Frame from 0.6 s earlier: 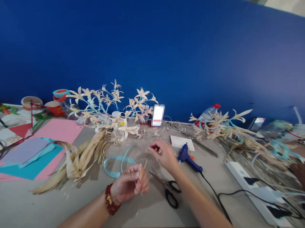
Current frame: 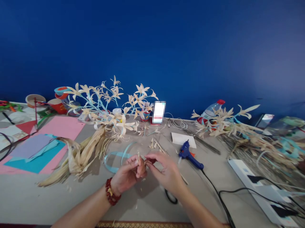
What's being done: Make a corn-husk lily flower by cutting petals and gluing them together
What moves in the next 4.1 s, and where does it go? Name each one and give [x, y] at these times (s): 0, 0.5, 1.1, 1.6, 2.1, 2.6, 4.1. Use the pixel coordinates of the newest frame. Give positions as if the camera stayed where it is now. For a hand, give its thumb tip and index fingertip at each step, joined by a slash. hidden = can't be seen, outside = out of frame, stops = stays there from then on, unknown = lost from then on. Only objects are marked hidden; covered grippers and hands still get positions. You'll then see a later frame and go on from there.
corn-husk flower on thin stem: [139, 158] [139, 158] [140, 163] [140, 163] [140, 163] [141, 168] [141, 165]
left hand: [140, 161]/[139, 167] [139, 162]/[137, 168] [139, 165]/[139, 172] [140, 166]/[139, 173] [140, 167]/[138, 175] [140, 170]/[140, 178] [140, 168]/[138, 175]
right hand: [148, 163]/[144, 161] [150, 162]/[150, 163] [145, 158]/[145, 159] [145, 159]/[144, 160] [143, 161]/[143, 156] [144, 162]/[143, 161] [149, 165]/[147, 156]

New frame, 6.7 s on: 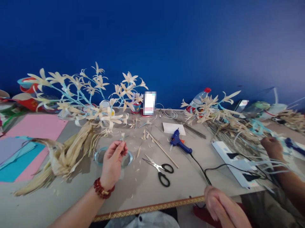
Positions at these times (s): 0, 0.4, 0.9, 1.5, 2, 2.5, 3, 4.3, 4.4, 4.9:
blue hot glue gun: [178, 141] [178, 141] [176, 141] [184, 134] [164, 158] [155, 164] [154, 165] [154, 165] [154, 165] [177, 138]
corn-husk flower on thin stem: [123, 139] [126, 140] [130, 142] [131, 143] [133, 144] [132, 146] [132, 146] [133, 146] [132, 146] [128, 143]
corn-husk petal: [123, 135] [127, 137] [130, 140] [131, 140] [133, 141] [133, 143] [132, 143] [132, 143] [132, 143] [128, 140]
left hand: [124, 146]/[123, 146] [127, 146]/[127, 147] [130, 149]/[130, 150] [131, 150]/[131, 151] [132, 150]/[132, 154] [132, 151]/[132, 156] [133, 151]/[132, 156] [132, 151]/[133, 156] [132, 151]/[133, 156] [128, 148]/[127, 153]

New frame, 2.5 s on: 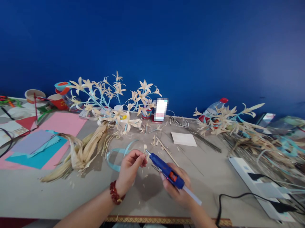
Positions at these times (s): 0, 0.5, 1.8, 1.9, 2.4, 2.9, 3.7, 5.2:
blue hot glue gun: [167, 171] [166, 172] [166, 172] [165, 172] [189, 148] [188, 150] stops
corn-husk petal: hidden hidden hidden hidden hidden hidden [159, 150] [147, 153]
left hand: [145, 155]/[144, 160] [145, 155]/[144, 160] [145, 155]/[144, 160] [144, 155]/[144, 160] [140, 151]/[139, 156] [140, 151]/[139, 155] [144, 154]/[144, 159] [144, 154]/[143, 159]
right hand: [164, 177]/[163, 175] [163, 177]/[164, 173] [164, 177]/[164, 175] [164, 176]/[164, 173] [190, 154]/[190, 149] [169, 145]/[168, 144] [158, 150]/[159, 148] [148, 152]/[146, 152]

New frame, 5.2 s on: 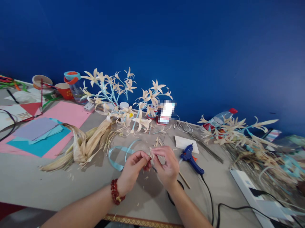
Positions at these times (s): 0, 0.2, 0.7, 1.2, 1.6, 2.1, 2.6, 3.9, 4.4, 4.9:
corn-husk petal: [151, 150] [151, 150] [151, 150] [152, 150] [152, 150] [151, 150] [152, 150] [153, 154] [157, 156] [157, 156]
corn-husk petal: [153, 155] [153, 155] [153, 155] [154, 155] [155, 156] [154, 155] [154, 155] [146, 160] [149, 158] [148, 158]
left hand: [150, 156]/[148, 161] [149, 157]/[148, 161] [150, 157]/[149, 162] [151, 158]/[149, 162] [151, 158]/[149, 162] [151, 157]/[150, 162] [151, 157]/[151, 162] [152, 161]/[152, 167] [155, 163]/[152, 170] [155, 162]/[152, 168]
right hand: [154, 154]/[152, 155] [155, 154]/[153, 154] [155, 154]/[154, 154] [157, 154]/[155, 154] [157, 155]/[156, 155] [156, 155]/[156, 155] [158, 155]/[157, 155] [166, 160]/[163, 161] [192, 168]/[191, 163] [195, 161]/[193, 155]

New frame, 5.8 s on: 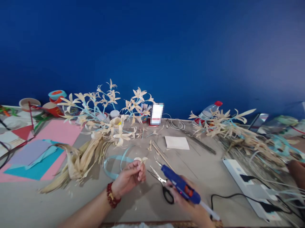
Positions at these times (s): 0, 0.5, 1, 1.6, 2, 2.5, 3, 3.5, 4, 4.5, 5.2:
blue hot glue gun: [181, 185] [164, 185] [163, 184] [162, 185] [162, 186] [162, 186] [171, 174] [183, 154] [183, 157] stops
corn-husk flower on thin stem: [142, 161] [140, 161] [141, 162] [140, 162] [140, 162] [140, 162] [139, 161] [134, 158] [136, 161] stops
corn-husk petal: [145, 159] [144, 158] [145, 158] [144, 158] [144, 158] [144, 158] [142, 157] [138, 155] [140, 157] stops
corn-husk petal: [138, 159] [137, 158] [137, 159] [136, 159] [136, 159] [136, 160] [135, 157] [130, 157] [132, 159] [133, 157] [134, 157]
corn-husk petal: hidden hidden hidden hidden hidden hidden hidden hidden hidden [153, 145] [149, 158]
left hand: [142, 166]/[140, 170] [140, 166]/[140, 169] [140, 166]/[140, 170] [140, 166]/[140, 170] [140, 166]/[140, 170] [140, 166]/[140, 170] [140, 165]/[138, 170] [137, 164]/[134, 168] [138, 165]/[136, 170] stops
right hand: [175, 186]/[173, 182] [160, 189]/[160, 187] [160, 187]/[160, 186] [159, 187]/[161, 187] [159, 187]/[161, 188] [160, 188]/[160, 186] [169, 177]/[169, 173] [186, 161]/[187, 154] [157, 149]/[157, 148] [154, 147]/[154, 148] [152, 158]/[154, 158]

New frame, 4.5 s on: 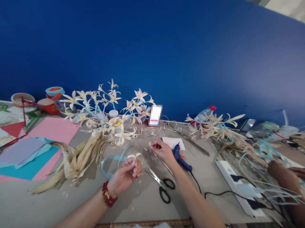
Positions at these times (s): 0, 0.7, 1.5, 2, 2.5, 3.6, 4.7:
corn-husk flower on thin stem: [135, 158] [136, 158] [136, 159] [136, 159] [136, 160] [139, 175] [139, 176]
corn-husk petal: [139, 155] [140, 155] [139, 154] [139, 155] [139, 156] [143, 170] [143, 170]
corn-husk petal: [132, 156] [133, 156] [132, 156] [132, 156] [131, 157] [134, 176] [134, 177]
corn-husk petal: [151, 145] [148, 158] [139, 158] [138, 159] [139, 159] [145, 179] [145, 179]
left hand: [137, 163]/[135, 168] [138, 164]/[136, 167] [136, 163]/[135, 167] [136, 163]/[135, 167] [136, 164]/[135, 169] [137, 176]/[138, 177] [137, 177]/[138, 178]
right hand: [152, 147]/[152, 148] [150, 157]/[152, 158] [143, 160]/[141, 163] [142, 160]/[140, 163] [143, 162]/[141, 160] [143, 174]/[144, 174] [143, 174]/[144, 174]

